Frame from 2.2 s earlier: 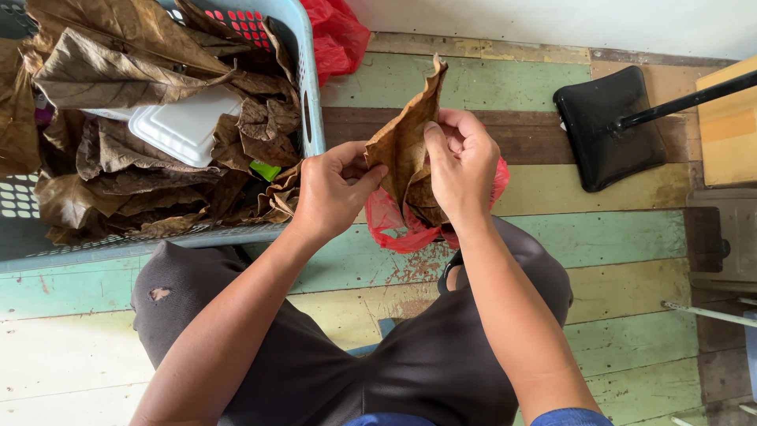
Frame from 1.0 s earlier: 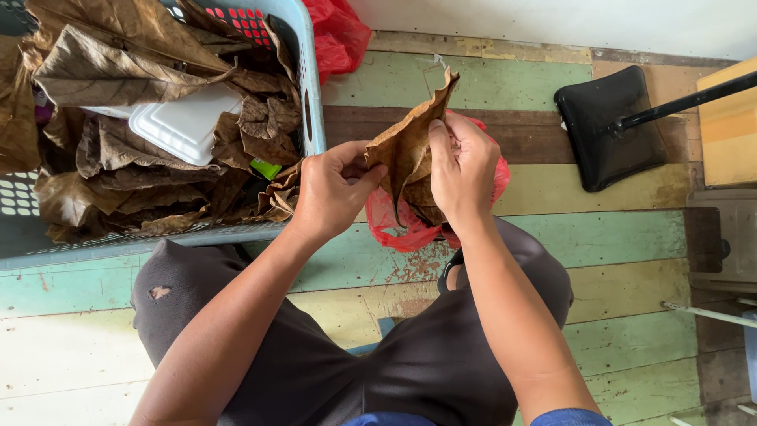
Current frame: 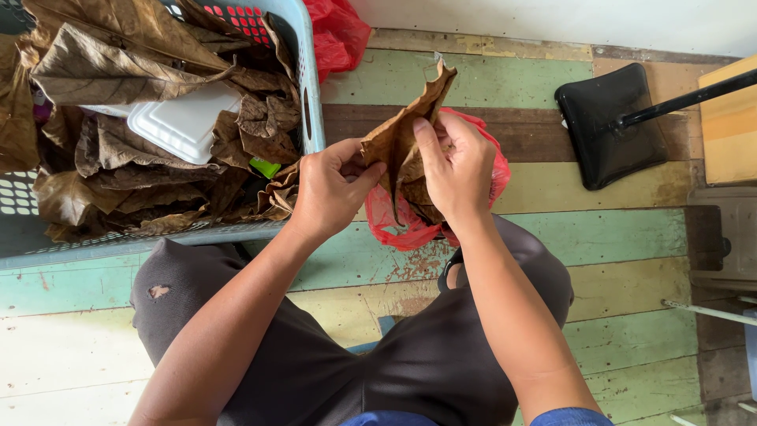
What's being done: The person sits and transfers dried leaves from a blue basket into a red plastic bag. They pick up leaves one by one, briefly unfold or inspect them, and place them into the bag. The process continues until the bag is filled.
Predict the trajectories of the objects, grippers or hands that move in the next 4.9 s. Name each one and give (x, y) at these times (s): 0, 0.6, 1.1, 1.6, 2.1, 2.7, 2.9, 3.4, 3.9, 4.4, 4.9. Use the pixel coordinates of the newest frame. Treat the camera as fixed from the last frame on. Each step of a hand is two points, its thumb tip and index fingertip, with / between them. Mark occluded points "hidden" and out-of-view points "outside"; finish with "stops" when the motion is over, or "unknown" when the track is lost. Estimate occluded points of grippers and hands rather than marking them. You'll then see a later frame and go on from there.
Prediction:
golden-brown dried leaf: (402, 135) (376, 97) (370, 88) (369, 89) (362, 94) (351, 105) (350, 103) (347, 110) (355, 107) (418, 73) (500, 92)
left hand: (374, 168)/(373, 151) (367, 155)/(364, 147) (348, 132)/(347, 125) (334, 125)/(336, 119) (335, 126)/(335, 120) (324, 121)/(331, 139) (323, 121)/(328, 138) (317, 118)/(327, 139) (317, 120)/(324, 111) (321, 127)/(325, 112) (322, 132)/(323, 117)
right hand: (421, 123)/(420, 126) (390, 153)/(389, 127) (392, 148)/(395, 121) (387, 149)/(391, 124) (391, 152)/(391, 127) (387, 158)/(391, 129) (389, 156)/(391, 130) (388, 159)/(390, 131) (386, 157)/(393, 121) (453, 118)/(465, 101) (521, 131)/(533, 109)

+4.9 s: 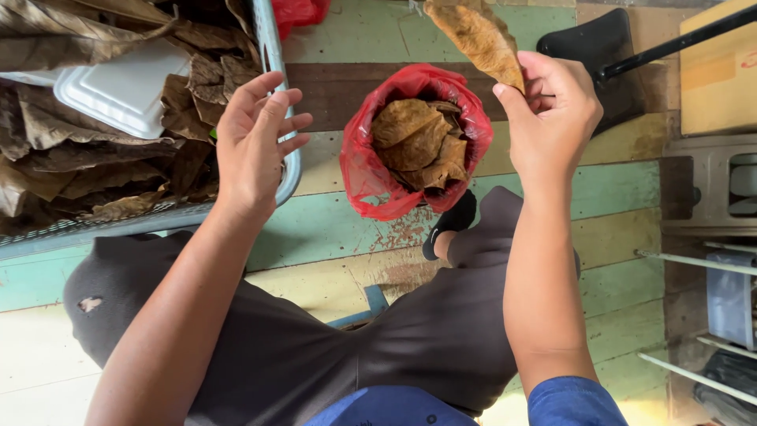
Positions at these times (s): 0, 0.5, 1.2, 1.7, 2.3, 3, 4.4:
golden-brown dried leaf: (479, 39) (503, 74) (483, 97) (474, 99) (460, 99) (438, 101) (423, 115)
left hand: (279, 94)/(281, 76) (288, 103)/(283, 84) (285, 108)/(277, 85) (280, 108)/(272, 85) (275, 112)/(270, 89) (269, 115)/(266, 96) (276, 119)/(278, 103)
right hand: (503, 84)/(516, 58) (528, 107)/(531, 81) (512, 119)/(516, 108) (506, 113)/(499, 108) (492, 109)/(481, 108) (476, 110)/(469, 118) (445, 145)/(433, 139)

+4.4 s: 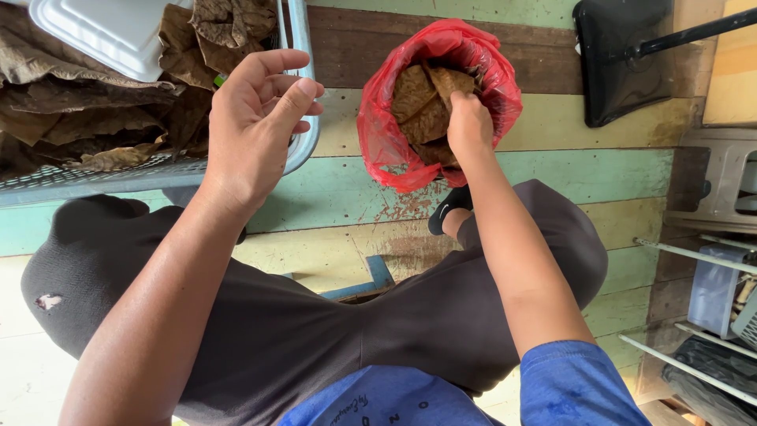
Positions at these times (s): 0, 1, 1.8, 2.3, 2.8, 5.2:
red plastic bag: (435, 106) (440, 108) (451, 110) (465, 109) (505, 100) (412, 46)
round metal pot: hidden hidden hidden hidden (470, 184) (618, 153)
left hand: (308, 81)/(308, 61) (383, 114)/(367, 97) (380, 149)/(384, 141) (414, 129)/(423, 130) (425, 91)/(438, 78) (386, 29)/(417, 14)
right hand: (469, 119)/(457, 111) (510, 95)/(511, 87) (512, 112)/(518, 121) (508, 95)/(506, 96) (606, 61)/(594, 69) (577, 173)/(559, 183)

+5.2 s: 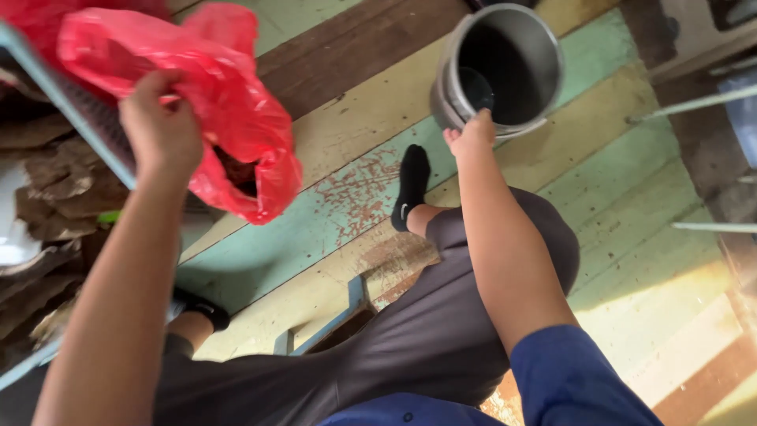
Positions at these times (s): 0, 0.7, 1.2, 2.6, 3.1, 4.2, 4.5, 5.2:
red plastic bag: (213, 106) (248, 113) (245, 113) (232, 111) (236, 113) (235, 118) (237, 121) (247, 118)
left hand: (169, 112)/(191, 81) (124, 152)/(138, 143) (130, 160)/(91, 108) (199, 198)/(199, 196) (185, 175)/(182, 166) (53, 268)/(76, 246) (31, 276)/(42, 262) outside
right hand: (479, 109)/(476, 125) (371, 70)/(352, 68) (366, 53)/(371, 35) (327, 18)/(314, 27) (299, 42)/outside (287, 54)/outside (294, 55)/outside (307, 48)/outside

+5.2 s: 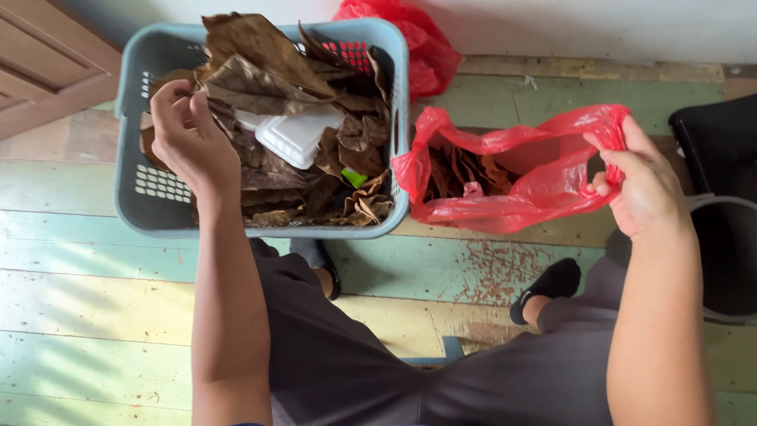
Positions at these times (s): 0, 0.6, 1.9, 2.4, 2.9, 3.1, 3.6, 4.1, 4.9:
dark brown folded dried leaf: (242, 85) (250, 6) outside (394, 2) (422, 32) (437, 45) (454, 68) (462, 86) (491, 117)
left hand: (191, 92)/(191, 89) (195, 84)/(180, 79) (272, 77)/(247, 63) (312, 87)/(288, 66) (333, 97)/(311, 74) (343, 101)/(323, 79) (362, 106)/(341, 83) (380, 113)/(362, 90) (408, 132)/(401, 105)

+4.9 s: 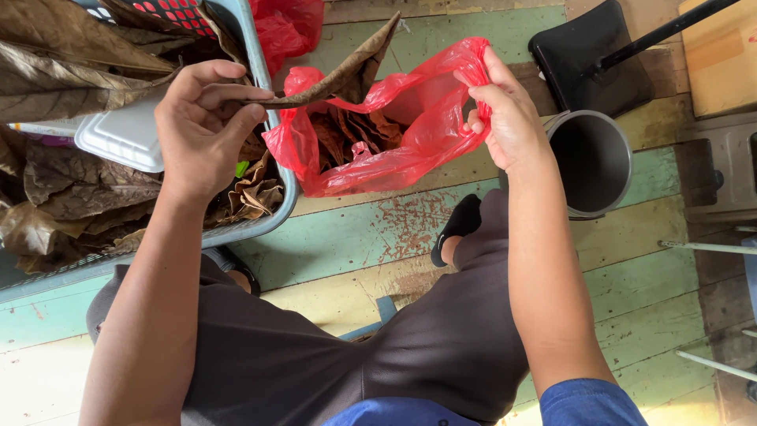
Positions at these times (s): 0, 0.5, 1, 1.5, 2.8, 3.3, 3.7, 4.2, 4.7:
red plastic bag: (378, 124) (385, 123) (391, 123) (394, 124) (391, 123) (397, 123) (394, 124) (396, 123) (405, 124)
dark brown folded dried leaf: (352, 73) (366, 90) (374, 105) (378, 122) (372, 136) (362, 139) (359, 140) (353, 139) (345, 163)
left hand: (262, 107)/(240, 75) (285, 113)/(272, 82) (303, 122)/(296, 91) (318, 131)/(320, 104) (336, 146)/(347, 120) (335, 146)/(348, 122) (344, 143)/(350, 121) (338, 144)/(351, 121) (330, 147)/(354, 127)

